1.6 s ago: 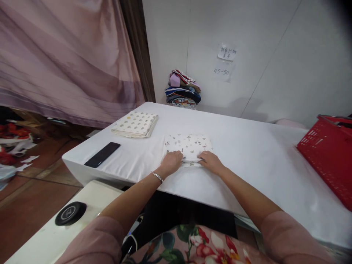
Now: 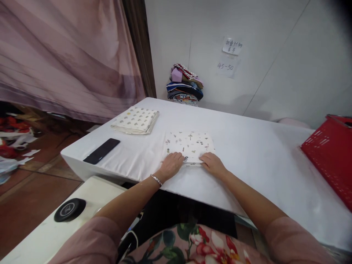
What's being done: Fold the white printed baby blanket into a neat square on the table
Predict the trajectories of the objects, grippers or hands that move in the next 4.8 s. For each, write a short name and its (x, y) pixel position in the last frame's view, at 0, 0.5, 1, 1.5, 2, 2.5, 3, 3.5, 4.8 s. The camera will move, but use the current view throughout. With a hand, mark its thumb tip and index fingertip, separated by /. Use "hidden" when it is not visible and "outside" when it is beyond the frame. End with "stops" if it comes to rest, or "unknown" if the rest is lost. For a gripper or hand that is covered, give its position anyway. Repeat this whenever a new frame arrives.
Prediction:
white printed baby blanket: (189, 147) (190, 148) (189, 149) (189, 149) (203, 155) (204, 156) (206, 154) (204, 155) (201, 153)
left hand: (180, 161)/(181, 162) (179, 164)/(183, 163) (176, 168)/(180, 163) (174, 168)/(174, 161) (194, 188)/(199, 177) (183, 172)/(188, 166) (175, 145)/(176, 139) (173, 143)/(175, 141) (194, 171)/(197, 168)
right hand: (202, 163)/(199, 161) (203, 163)/(199, 161) (206, 165)/(202, 162) (207, 154)/(212, 145) (227, 153)/(228, 150) (193, 167)/(192, 158) (196, 166)/(193, 159) (195, 165)/(192, 159) (237, 156)/(233, 156)

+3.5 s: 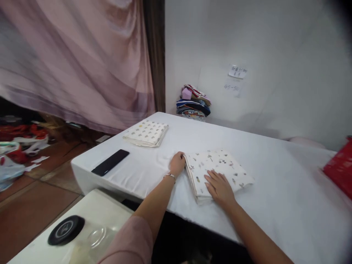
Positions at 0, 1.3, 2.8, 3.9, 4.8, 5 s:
white printed baby blanket: (216, 172) (211, 169) (223, 180) (216, 175) (212, 174) (212, 174)
left hand: (183, 157)/(185, 155) (207, 191)/(210, 187) (193, 195)/(205, 182) (194, 152)/(192, 145) (193, 152)/(191, 148) (194, 153)/(191, 152)
right hand: (207, 184)/(203, 176) (254, 176)/(249, 176) (272, 183)/(267, 180) (244, 162)/(244, 159) (218, 166)/(219, 159) (219, 166)/(219, 159)

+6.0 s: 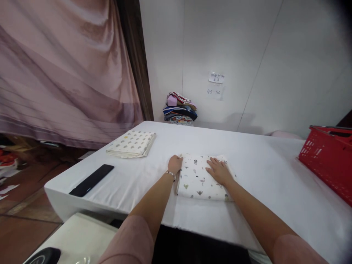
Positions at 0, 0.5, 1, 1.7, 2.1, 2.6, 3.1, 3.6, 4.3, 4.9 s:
left hand: (182, 158)/(180, 160) (183, 169)/(180, 171) (192, 170)/(189, 161) (197, 165)/(188, 157) unknown
right hand: (207, 169)/(207, 162) (208, 169)/(207, 162) (208, 169)/(207, 162) (208, 166)/(210, 159) (218, 161)/(219, 156) (224, 158)/(226, 164) (223, 154)/(223, 160) (229, 158)/(227, 166) (234, 178)/(236, 177) (221, 195)/(218, 183)

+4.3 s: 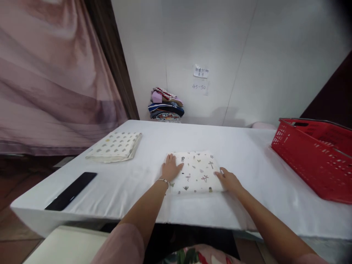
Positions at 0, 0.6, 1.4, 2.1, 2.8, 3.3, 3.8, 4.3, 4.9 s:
left hand: (182, 163)/(175, 156) (172, 176)/(169, 169) (169, 169)/(167, 174) (171, 158)/(169, 161) (169, 156)/(168, 160) (181, 162)/(178, 155) (181, 162)/(177, 155) (182, 160)/(178, 155) (179, 155)/(179, 154)
right hand: (217, 172)/(219, 169) (206, 189)/(204, 178) (192, 188)/(190, 177) (192, 188)/(190, 177) (192, 188)/(189, 177) (192, 188)/(190, 177) (192, 159)/(193, 151) (197, 156)/(198, 153) (201, 161)/(198, 154)

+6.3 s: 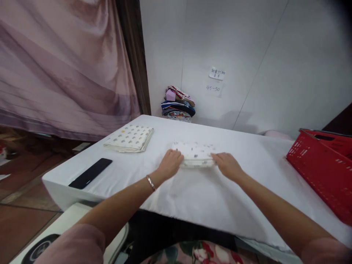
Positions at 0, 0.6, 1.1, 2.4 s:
white printed baby blanket: (195, 154) (195, 164) stops
left hand: (178, 163)/(181, 162) (180, 183)/(182, 177) (185, 177)/(185, 179) (184, 182)/(184, 184)
right hand: (220, 163)/(211, 156) (218, 182)/(211, 175) (213, 178)/(209, 177) (201, 182)/(196, 172)

